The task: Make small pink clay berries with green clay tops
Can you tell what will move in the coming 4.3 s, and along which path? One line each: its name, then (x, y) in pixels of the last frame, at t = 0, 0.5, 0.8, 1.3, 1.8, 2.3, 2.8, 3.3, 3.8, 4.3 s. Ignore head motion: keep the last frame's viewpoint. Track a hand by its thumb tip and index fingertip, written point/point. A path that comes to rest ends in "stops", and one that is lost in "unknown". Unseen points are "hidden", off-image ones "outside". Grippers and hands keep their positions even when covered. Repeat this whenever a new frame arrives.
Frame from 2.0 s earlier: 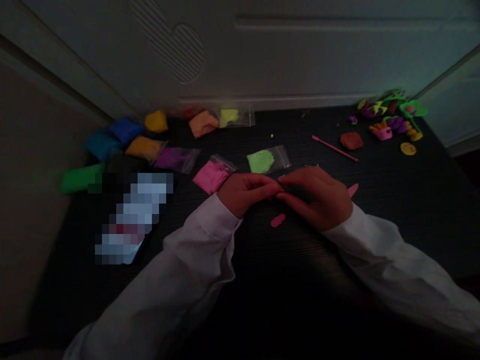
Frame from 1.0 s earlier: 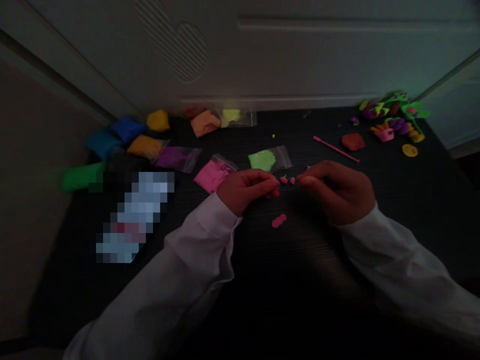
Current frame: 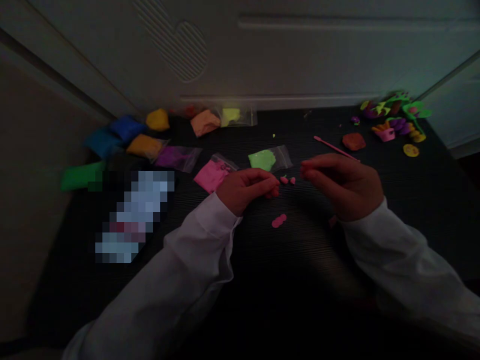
small piece of pink clay: (300, 180) (302, 178) (303, 177) (296, 184) (296, 187) (303, 188) (309, 188) (311, 193) (311, 196) (323, 185)
right hand: (309, 177)/(303, 164) (306, 182)/(303, 165) (308, 181)/(298, 171) (302, 192)/(299, 184) (302, 194)/(299, 186) (299, 197)/(294, 188) (307, 190)/(294, 196) (309, 203)/(305, 194) (308, 207)/(306, 197) (323, 182)/(314, 197)

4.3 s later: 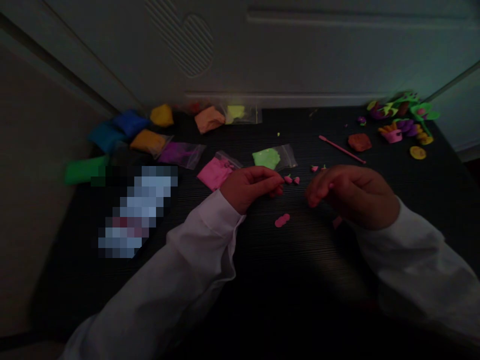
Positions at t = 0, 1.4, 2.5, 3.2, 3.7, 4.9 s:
small piece of pink clay: (331, 185) (305, 210) (307, 208) (305, 211) stops
right hand: (332, 182)/(321, 197) (309, 215)/(306, 210) (302, 212)/(317, 211) (299, 213)/(318, 210) (298, 214)/(318, 211) (301, 212)/(317, 212)

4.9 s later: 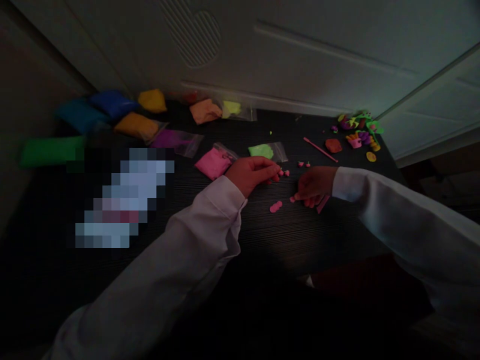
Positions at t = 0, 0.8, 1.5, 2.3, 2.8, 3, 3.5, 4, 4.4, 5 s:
small piece of pink clay: (293, 199) (293, 199) (293, 200) (294, 198) (296, 198) (297, 197) (287, 178) (290, 176) (286, 178) (282, 177)
left hand: (281, 167)/(280, 172) (281, 168)/(280, 172) (282, 167)/(281, 173) (282, 167)/(281, 173) (281, 167)/(281, 172) (281, 167)/(280, 171) (265, 176)/(266, 174) (281, 174)/(281, 174) (282, 177)/(281, 180) (282, 174)/(281, 179)
right hand: (291, 199)/(303, 199) (288, 200)/(303, 198) (289, 201)/(304, 199) (290, 199)/(303, 199) (292, 201)/(302, 199) (294, 199)/(300, 196) (288, 181)/(293, 175) (291, 178)/(299, 173) (288, 180)/(295, 175) (298, 172)/(295, 170)

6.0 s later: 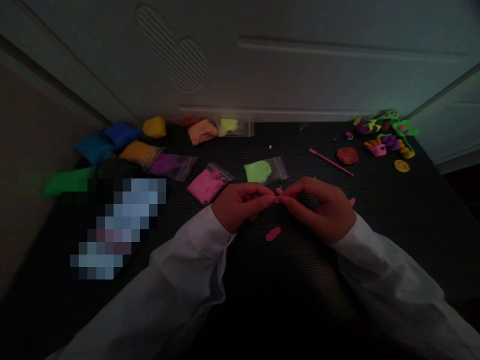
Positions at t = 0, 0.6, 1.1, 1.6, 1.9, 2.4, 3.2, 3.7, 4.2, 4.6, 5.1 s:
small piece of pink clay: (278, 199) (279, 201) (279, 198) (283, 229) (282, 229) (282, 220) (281, 200) stops
right hand: (285, 203)/(283, 201) (284, 205)/(281, 202) (285, 204)/(285, 203) (289, 228)/(288, 229) (287, 229)/(287, 229) (284, 222)/(288, 222) (287, 203)/(288, 203) (286, 203)/(286, 203) (288, 201)/(286, 202) stops

